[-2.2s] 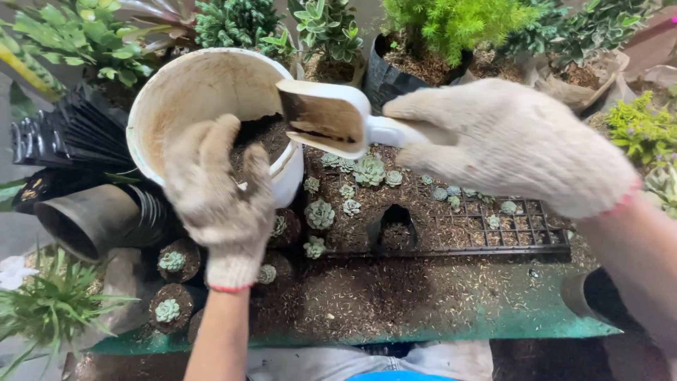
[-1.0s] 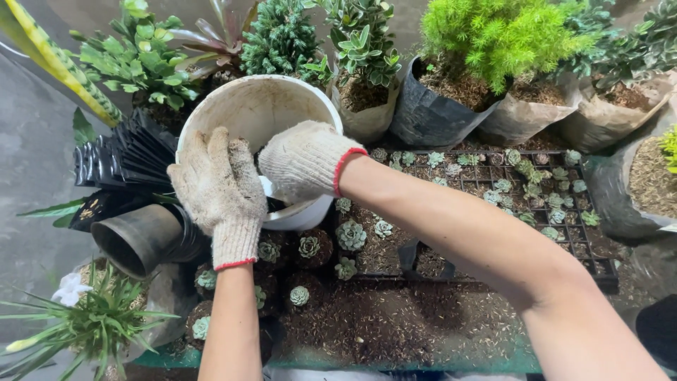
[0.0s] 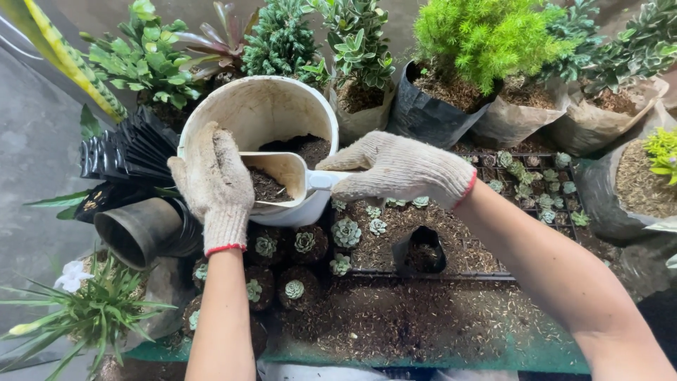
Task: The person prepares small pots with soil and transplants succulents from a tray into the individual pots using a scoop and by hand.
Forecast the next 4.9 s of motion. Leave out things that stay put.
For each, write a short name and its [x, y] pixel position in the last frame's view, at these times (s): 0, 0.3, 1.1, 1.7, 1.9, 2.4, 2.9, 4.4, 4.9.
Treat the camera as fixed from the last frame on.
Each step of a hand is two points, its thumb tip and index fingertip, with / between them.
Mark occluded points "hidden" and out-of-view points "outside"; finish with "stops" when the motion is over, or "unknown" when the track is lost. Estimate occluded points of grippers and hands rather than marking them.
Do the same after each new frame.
white plastic scoop: [296, 179] [325, 182] [493, 233] [468, 223] [480, 204] [283, 132] [277, 161] stops
small black plastic grow bag: [419, 252] [419, 252] [419, 252] [419, 252] [419, 252] [419, 252] [419, 252] [416, 237] [412, 240]
left hand: [233, 139]/[210, 129] [238, 141]/[214, 134] [281, 161]/[265, 144] [307, 175]/[284, 149] [297, 174]/[283, 148] [278, 184]/[258, 153] [305, 199]/[295, 172] [409, 232]/[408, 214] [400, 226]/[405, 219]
right hand: [324, 191]/[314, 176] [364, 200]/[352, 186] [557, 250]/[530, 248] [483, 218]/[517, 225] [470, 200]/[498, 210] [321, 94]/[316, 115] [407, 132]/[379, 119] [415, 227]/[415, 219] [409, 227]/[405, 214]

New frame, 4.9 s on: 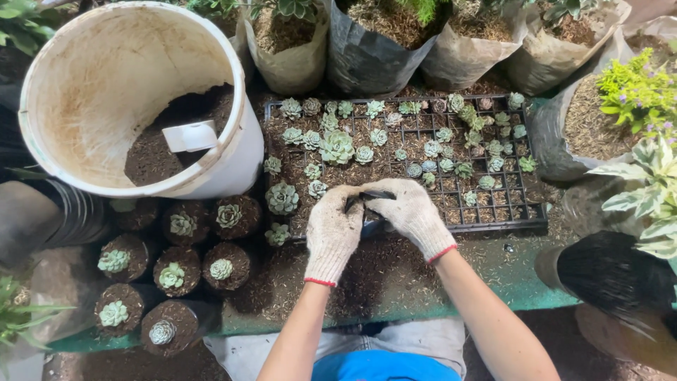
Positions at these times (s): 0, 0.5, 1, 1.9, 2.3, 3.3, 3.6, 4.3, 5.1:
small black plastic grow bag: [368, 214] [367, 213] [367, 221] [357, 214] [356, 210] [367, 210] [362, 205] [354, 207] [365, 206]
left hand: [355, 197]/[360, 189] [355, 201]/[359, 193] [350, 217]/[349, 196] [343, 195]/[344, 188] [342, 200]/[346, 193] [347, 192]/[343, 186] [352, 197]/[347, 188] [343, 198]/[343, 192] [345, 188]/[337, 182]
right hand: [364, 199]/[361, 184] [366, 206]/[361, 191] [385, 202]/[380, 189] [351, 204]/[346, 188] [351, 203]/[347, 189] [371, 222]/[381, 195] [355, 190]/[355, 173] [350, 198]/[351, 185] [374, 197]/[374, 183]

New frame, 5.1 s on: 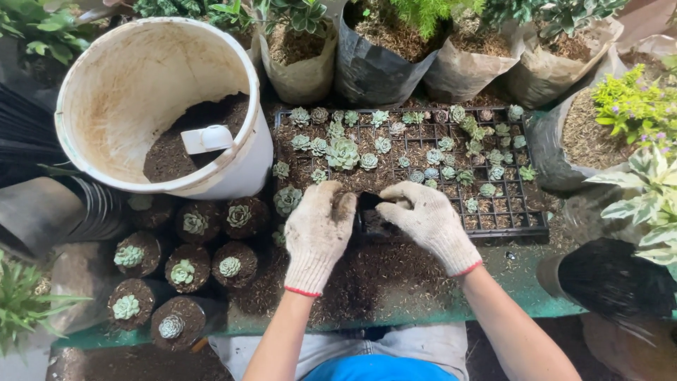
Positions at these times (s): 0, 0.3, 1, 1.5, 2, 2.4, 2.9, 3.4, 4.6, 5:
left hand: [349, 197]/[342, 191] [363, 214]/[352, 197] [349, 206]/[348, 196] [348, 207]/[346, 189] [351, 206]/[349, 196] [351, 206]/[350, 198] [356, 204]/[353, 190] [351, 201]/[351, 195] [347, 201]/[354, 191] [351, 198]/[357, 191]
right hand: [378, 206]/[379, 192] [362, 201]/[356, 180] [358, 206]/[356, 193] [382, 204]/[383, 198] [362, 202]/[354, 188] [364, 208]/[360, 196] [377, 198]/[371, 181] [362, 201]/[356, 189] [360, 206]/[353, 192] [361, 206]/[355, 196]

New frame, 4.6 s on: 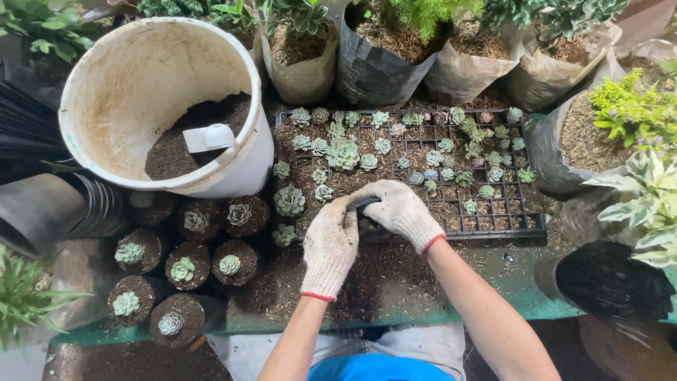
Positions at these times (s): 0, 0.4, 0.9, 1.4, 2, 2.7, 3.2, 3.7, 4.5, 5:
left hand: [348, 207]/[355, 197] [352, 204]/[358, 197] [353, 208]/[359, 195] [355, 209]/[362, 202] [359, 208]/[364, 201] [363, 213]/[363, 201] [371, 226]/[360, 204] [363, 226]/[359, 201] [360, 218]/[353, 232] [356, 222]/[353, 232]
right hand: [361, 211]/[354, 197] [361, 211]/[356, 201] [359, 217]/[352, 201] [361, 217]/[358, 207] [369, 225]/[364, 199] [378, 229]/[370, 202] [383, 216]/[378, 209] [383, 216]/[378, 207] [362, 231]/[363, 209] [383, 211]/[375, 195]

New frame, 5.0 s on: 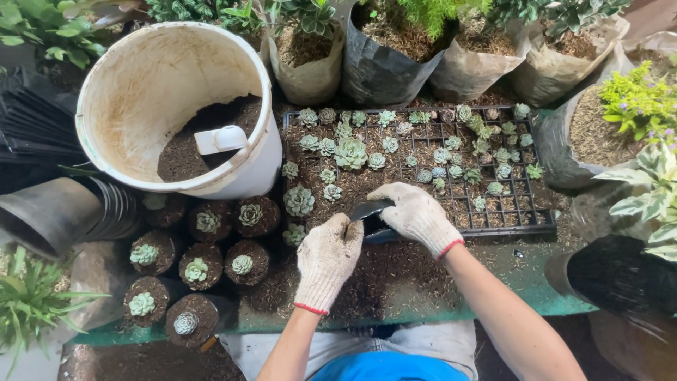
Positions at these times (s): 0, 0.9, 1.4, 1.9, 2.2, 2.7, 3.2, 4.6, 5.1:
white plastic scoop: [220, 141] [220, 141] [220, 141] [220, 141] [220, 141] [220, 141] [220, 141] [184, 144] [188, 111]
small black plastic grow bag: [373, 221] [379, 214] [375, 216] [372, 219] [371, 218] [367, 210] [365, 207] [359, 208] [359, 208]
left hand: [353, 224]/[351, 233] [372, 202]/[375, 197] [364, 206]/[373, 199] [346, 193]/[353, 180] [362, 221]/[356, 198] [350, 204]/[352, 179] [357, 202]/[348, 176] [144, 113]/[148, 114] [135, 94]/[141, 83]
right hand: [381, 212]/[373, 196] [388, 208]/[380, 198] [384, 210]/[382, 202] [391, 199]/[386, 193] [383, 214]/[384, 193] [383, 208]/[373, 189] [369, 206]/[378, 179] [188, 137]/[216, 117] [221, 105]/[221, 106]

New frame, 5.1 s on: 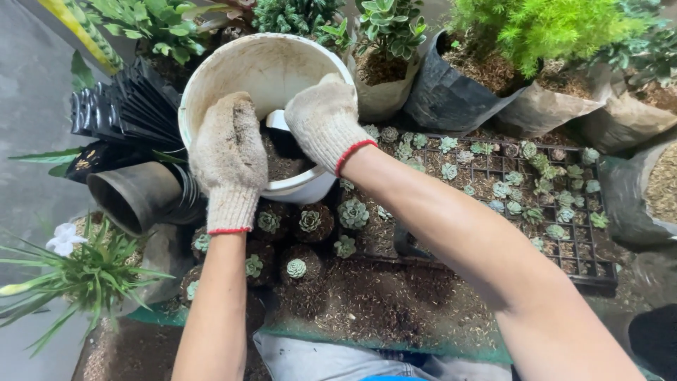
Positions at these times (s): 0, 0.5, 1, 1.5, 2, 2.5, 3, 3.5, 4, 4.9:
white plastic scoop: [278, 125] [273, 141] [292, 155] [312, 160] [350, 164] [382, 176] [391, 172] [476, 206] [514, 244] [501, 243]
left hand: [242, 107]/[245, 96] [259, 112]/[245, 112] [263, 109]/[263, 119] [263, 108]/[252, 96] [252, 105]/[245, 107] [276, 122]/[259, 114] [303, 108]/[293, 112] [302, 125]/[290, 119] stops
right hand: [306, 123]/[305, 123] [303, 141]/[305, 140] [311, 161]/[314, 156] [345, 179]/[341, 164] [401, 197]/[387, 184] [437, 211]/[419, 185] [433, 219]/[423, 181] [530, 255]/[509, 227] [589, 280]/[569, 250] [568, 264]/[552, 243]

